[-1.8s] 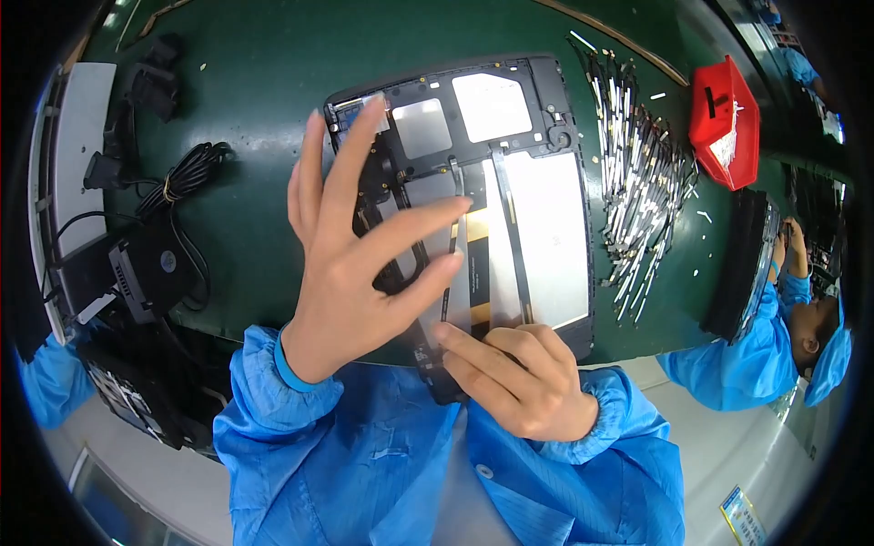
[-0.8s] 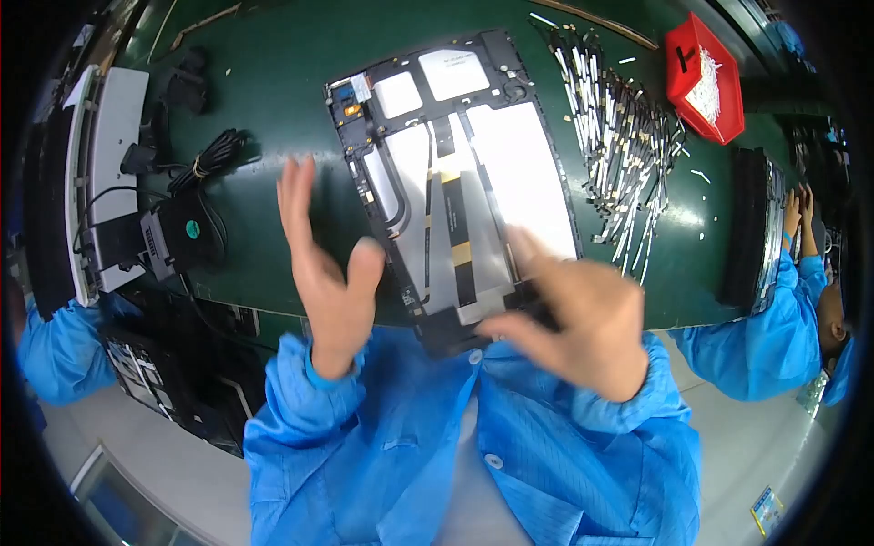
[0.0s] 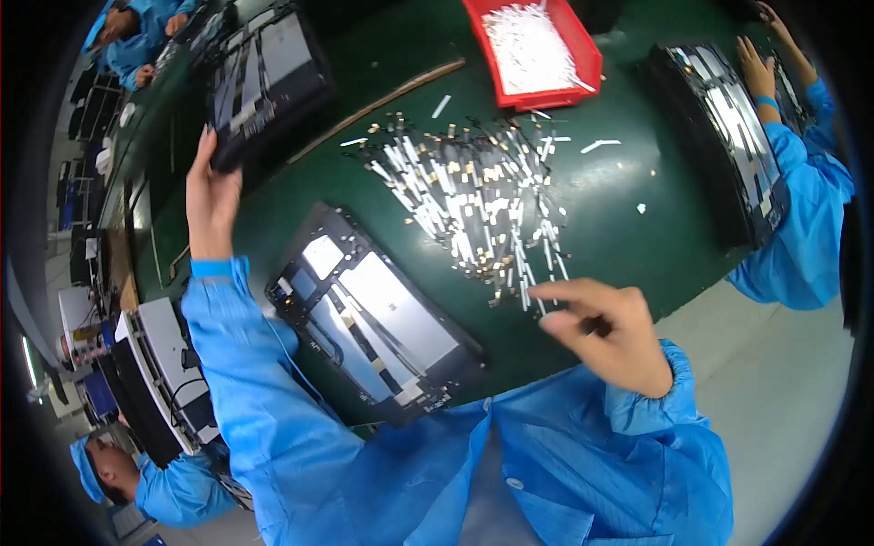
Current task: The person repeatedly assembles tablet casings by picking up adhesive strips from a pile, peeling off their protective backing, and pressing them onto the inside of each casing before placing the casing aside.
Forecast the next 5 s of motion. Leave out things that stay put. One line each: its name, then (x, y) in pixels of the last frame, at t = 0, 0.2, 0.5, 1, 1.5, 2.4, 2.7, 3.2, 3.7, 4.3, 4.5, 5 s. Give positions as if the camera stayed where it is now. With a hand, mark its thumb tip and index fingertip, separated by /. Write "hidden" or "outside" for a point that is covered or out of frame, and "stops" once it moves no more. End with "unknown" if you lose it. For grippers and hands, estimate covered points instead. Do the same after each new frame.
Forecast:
black tablet casing with silver panel: (262, 79) (280, 66) (251, 206) hidden hidden hidden hidden hidden hidden hidden hidden hidden
black tablet casing with silver panel: (371, 317) (371, 317) (371, 317) (371, 317) (371, 317) (371, 317) (376, 327) (359, 340) (365, 325) stops
thin black adhesive strip: hidden hidden hidden hidden (508, 218) hidden hidden (377, 348) (359, 341) (349, 349) (347, 349) (357, 428)
left hand: (210, 139)/(214, 124) (240, 106)/(228, 99) (367, 446)/(375, 407) (342, 505)/(332, 499) (360, 433)/(360, 427) (382, 450)/(384, 433) (367, 441)/(363, 407) (341, 438)/(361, 427) (360, 397)/(353, 393) (355, 398)/(348, 388) (364, 397)/(352, 387) (356, 412)/(350, 401)
right hand: (544, 327)/(536, 295) (587, 304)/(581, 286) (525, 274)/(548, 270) (498, 251)/(520, 246) (514, 268)/(522, 266) (422, 452)/(404, 443) (390, 421)/(388, 415) (381, 400)/(379, 394) (380, 393)/(376, 385) (382, 395)/(374, 386) unknown

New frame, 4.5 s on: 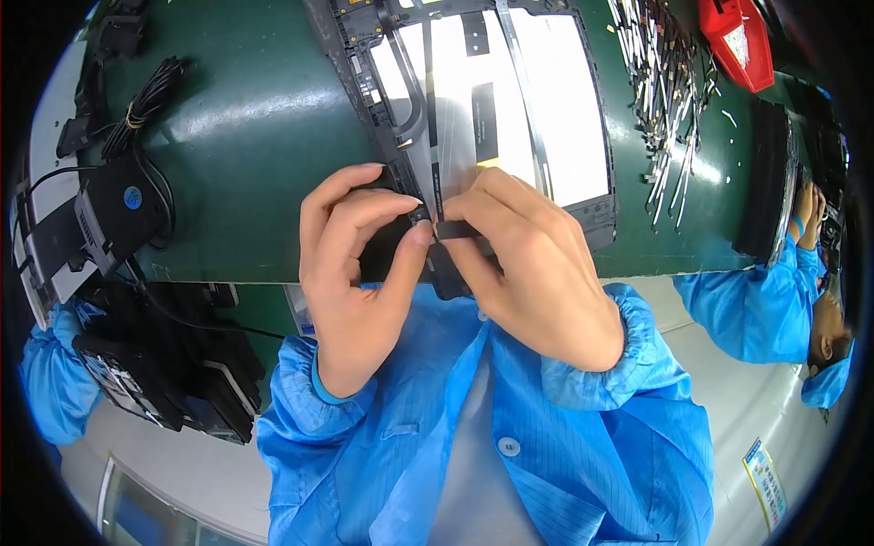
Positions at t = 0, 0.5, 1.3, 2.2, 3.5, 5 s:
thin black adhesive strip: (433, 126) (399, 293) (453, 289) (394, 181) (450, 141) (455, 97)
left hand: (416, 231)/(409, 203) (383, 259)/(378, 232) (423, 280)/(425, 244) (433, 181)/(431, 162) (439, 136)/(444, 122) (455, 206)/(435, 105)

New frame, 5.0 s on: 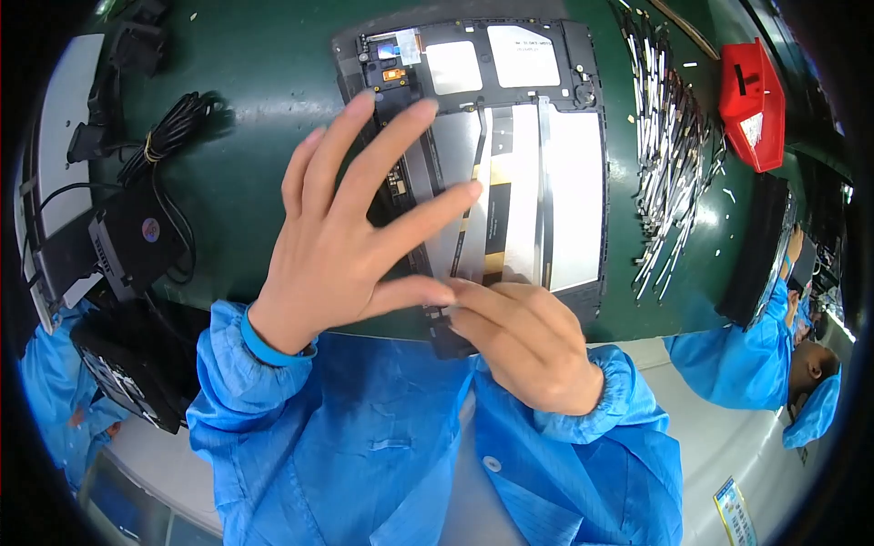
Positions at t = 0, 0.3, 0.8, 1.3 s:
black tablet casing with silver panel: (489, 180) (489, 180) (498, 201) (505, 203)
thin black adhesive strip: (474, 188) (471, 190) (469, 223) (478, 217)
left hand: (462, 303)/(454, 194) (457, 228)/(476, 153) (444, 243)/(358, 105) (428, 343)/(375, 267)
right hand: (478, 327)/(473, 305) (457, 364)/(472, 283) (461, 368)/(496, 283) (616, 309)/(618, 231)

